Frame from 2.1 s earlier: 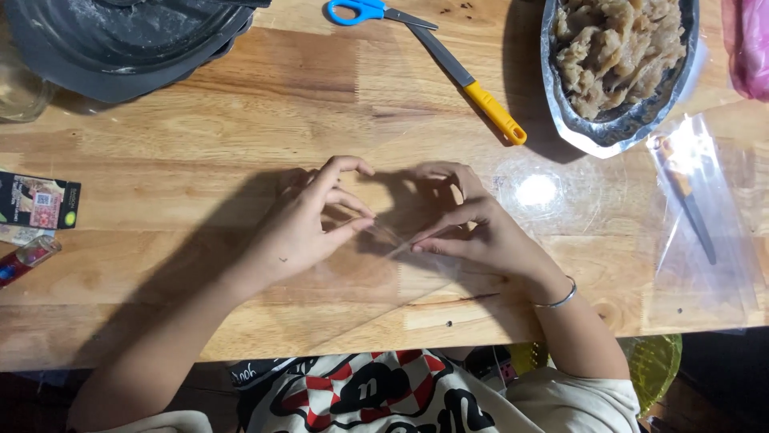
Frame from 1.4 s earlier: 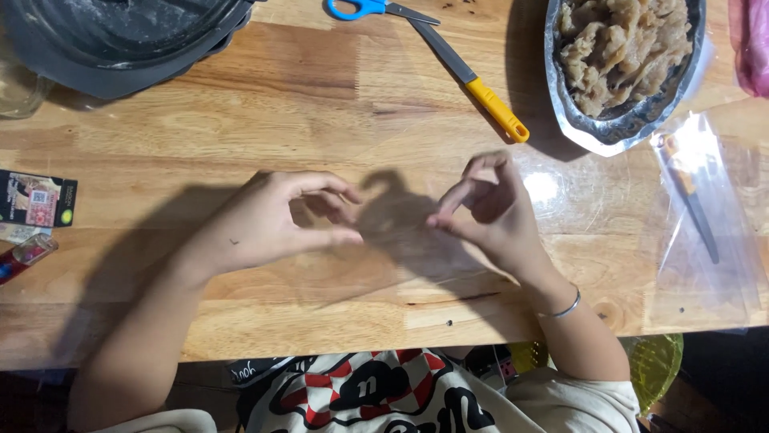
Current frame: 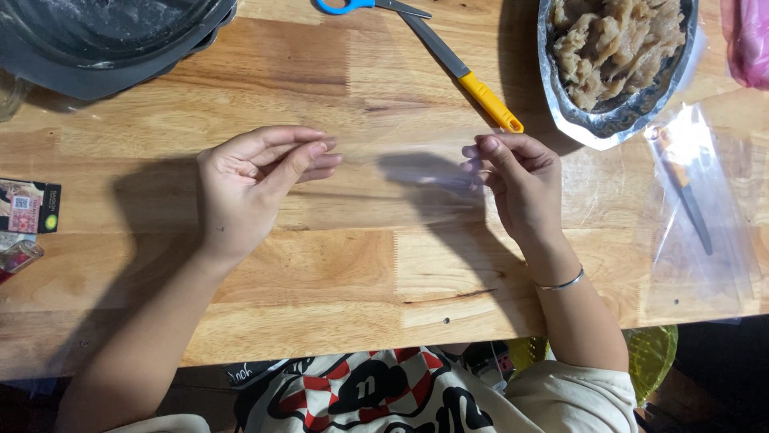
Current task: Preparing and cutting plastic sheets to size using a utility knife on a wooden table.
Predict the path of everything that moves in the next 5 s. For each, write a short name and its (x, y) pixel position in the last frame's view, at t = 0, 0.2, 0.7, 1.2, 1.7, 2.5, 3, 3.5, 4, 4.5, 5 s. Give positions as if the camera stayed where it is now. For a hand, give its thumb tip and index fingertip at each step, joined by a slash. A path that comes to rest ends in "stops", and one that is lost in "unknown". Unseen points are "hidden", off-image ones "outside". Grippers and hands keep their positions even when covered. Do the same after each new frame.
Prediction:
clear plastic sheet: (399, 174) (398, 174) (399, 176) (399, 175) (398, 179) (390, 271) (365, 228) (353, 202) (361, 199) (361, 207) (358, 209)
left hand: (320, 149)/(322, 135) (318, 148)/(320, 137) (320, 149)/(322, 135) (319, 149)/(321, 138) (320, 160)/(320, 147) (369, 256)/(377, 255) (328, 178)/(328, 176) (323, 165)/(321, 171) (318, 160)/(320, 168) (314, 161)/(312, 141) (368, 295)/(372, 276)
right hand: (484, 140)/(482, 137) (485, 139)/(482, 138) (485, 140)/(483, 135) (486, 140)/(482, 136) (486, 141)/(483, 140) (442, 229)/(442, 225) (357, 267)/(364, 214) (327, 290)/(322, 198) (365, 328)/(371, 243) (386, 307)/(380, 250) (391, 300)/(381, 252)

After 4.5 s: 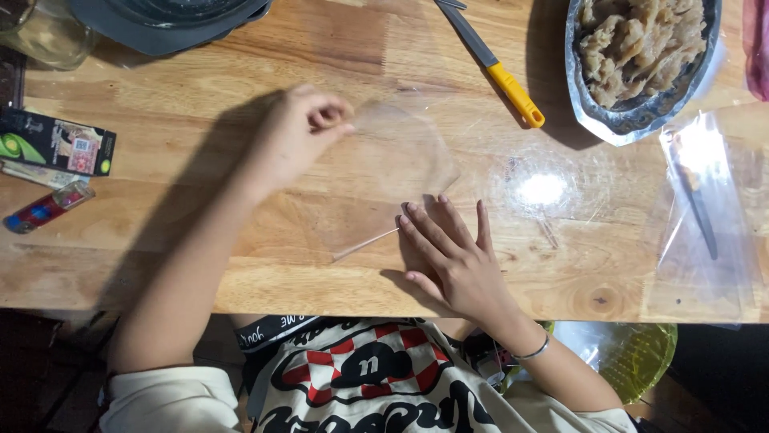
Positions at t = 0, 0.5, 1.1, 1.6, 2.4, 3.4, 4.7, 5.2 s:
left hand: (344, 132)/(344, 113) (385, 261)/(389, 243) (385, 259)/(393, 243) (350, 279)/(362, 263) (345, 291)/(343, 270) (339, 289)/(346, 265) (343, 294)/(348, 267) (342, 276)/(345, 267)
right hand: (401, 273)/(400, 219) (406, 267)/(400, 221) (411, 267)/(419, 206) (448, 241)/(453, 185) (383, 298)/(376, 246) (458, 217)/(470, 172) (449, 222)/(461, 178) (465, 196)/(460, 186)

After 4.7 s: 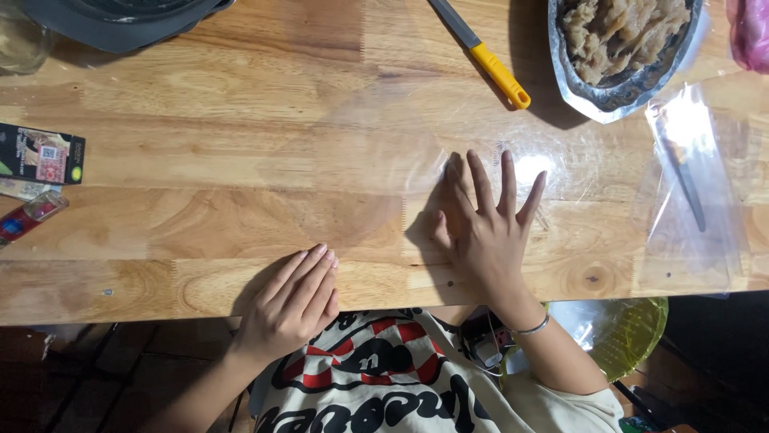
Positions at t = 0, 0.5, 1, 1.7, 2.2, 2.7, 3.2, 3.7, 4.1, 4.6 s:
clear plastic sheet: (367, 162) (357, 166) (357, 169) (398, 158) (396, 160) (402, 159) (399, 160) stops
yellow-handled knife: (476, 46) (476, 46) (476, 46) (557, 122) (548, 284) (507, 237) (519, 223) (521, 223) (530, 229) (496, 205)
left hand: (334, 289)/(338, 262) (333, 271)/(334, 261) (371, 296)/(374, 287) (467, 233)/(474, 196) (443, 229)/(473, 192) (458, 203)/(471, 146) (463, 208)/(453, 134) stops
right hand: (437, 209)/(447, 164) (453, 182)/(446, 172) (442, 162)/(439, 158) (560, 167)/(573, 145) (575, 316)/(569, 291) (534, 273)/(532, 245) (541, 258)/(541, 230) (546, 256)/(545, 231) (555, 264)/(556, 235) (522, 242)/(522, 216)

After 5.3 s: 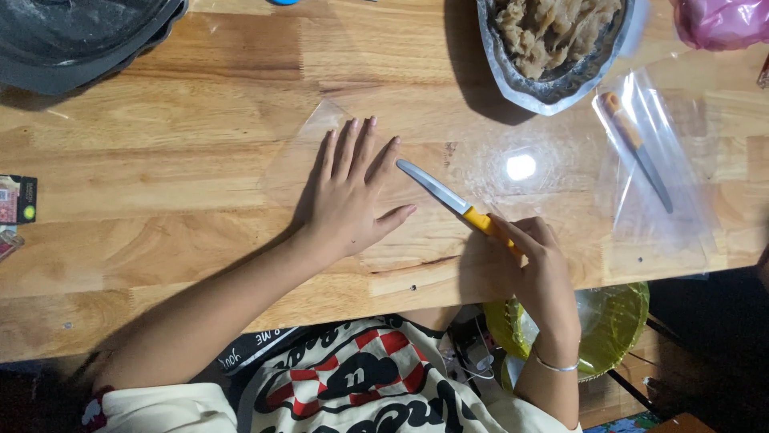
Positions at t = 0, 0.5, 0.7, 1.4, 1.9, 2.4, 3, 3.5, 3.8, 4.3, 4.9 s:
yellow-handled knife: (467, 212) (455, 197) (478, 186) (512, 247) (506, 243) (458, 208) (408, 181) (403, 180) (403, 181) (395, 179) (366, 159)
left hand: (416, 210)/(399, 139) (416, 211)/(400, 139) (415, 210)/(398, 137) (407, 201)/(392, 136) (406, 199)/(393, 137) (408, 199)/(392, 137) (393, 188)/(374, 115) (395, 190)/(361, 113) stops
right hand: (495, 245)/(495, 221) (481, 231)/(482, 204) (504, 225)/(504, 198) (546, 277)/(540, 247) (536, 275)/(529, 244) (493, 248)/(484, 215) (455, 212)/(444, 187) (447, 209)/(445, 183) (450, 209)/(448, 181) (452, 209)/(447, 179) (426, 185)/(424, 161)

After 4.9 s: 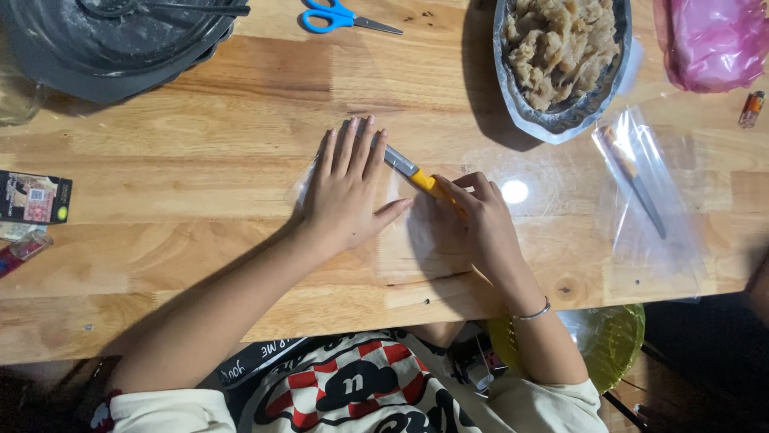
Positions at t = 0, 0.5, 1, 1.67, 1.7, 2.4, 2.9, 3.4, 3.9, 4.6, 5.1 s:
clear plastic sheet: (368, 200) (368, 200) (368, 199) (375, 195) (374, 195) (365, 146) (301, 88) (293, 97) (287, 95) (297, 85) (349, 113)
yellow-handled knife: (415, 174) (421, 176) (411, 130) (442, 128) stops
blue-handled scissors: (350, 19) (350, 19) (350, 19) (350, 19) (350, 19) (350, 19) (350, 19) (343, 17) outside (344, 14) (343, 17)
left hand: (412, 206)/(385, 132) (412, 205)/(385, 132) (409, 208)/(384, 134) (391, 221)/(385, 132) (390, 223)/(386, 132) (327, 128)/(328, 111) (290, 79)/(264, 32) (331, 120)/(312, 69) (331, 117)/(312, 67) (290, 86)/(299, 68) (333, 140)/(356, 110)
right hand: (441, 203)/(439, 181) (453, 206)/(447, 181) (429, 163)/(434, 138) (396, 194)/(404, 164) (393, 189)/(400, 165) (403, 130)/(416, 110) (348, 76)/(345, 67) (366, 31)/(368, 3) (388, 14)/(386, 13) (361, 26)/(355, 15) (372, 156)/(335, 93)

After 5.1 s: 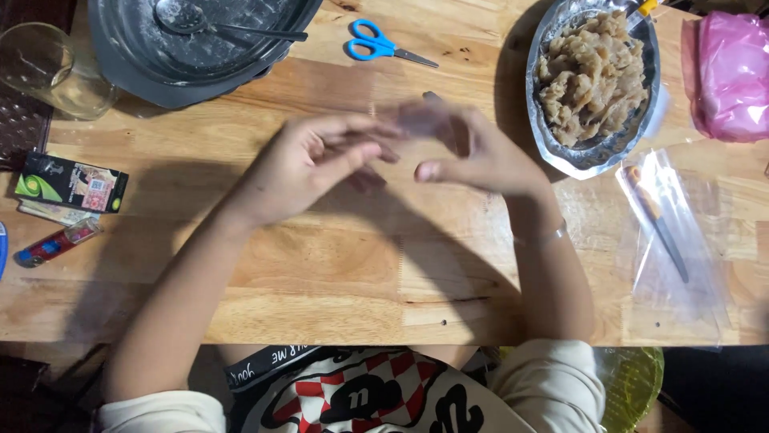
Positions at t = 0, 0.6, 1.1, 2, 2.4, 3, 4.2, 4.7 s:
clear plastic sheet: (396, 135) (416, 160) (417, 218) (413, 198) (412, 197) (400, 198) (408, 196) (401, 180)
left hand: (379, 158)/(402, 132) (382, 170)/(383, 158) (391, 213)/(396, 167) (389, 188)/(396, 181) (388, 187)/(393, 181) (381, 169)/(386, 161) (384, 182)/(388, 173) (364, 156)/(366, 145)
right hand: (415, 175)/(384, 116) (449, 158)/(452, 141) (416, 211)/(412, 203) (422, 176)/(428, 169) (419, 181)/(425, 172) (407, 198)/(413, 189) (409, 190)/(413, 182) (439, 177)/(441, 176)

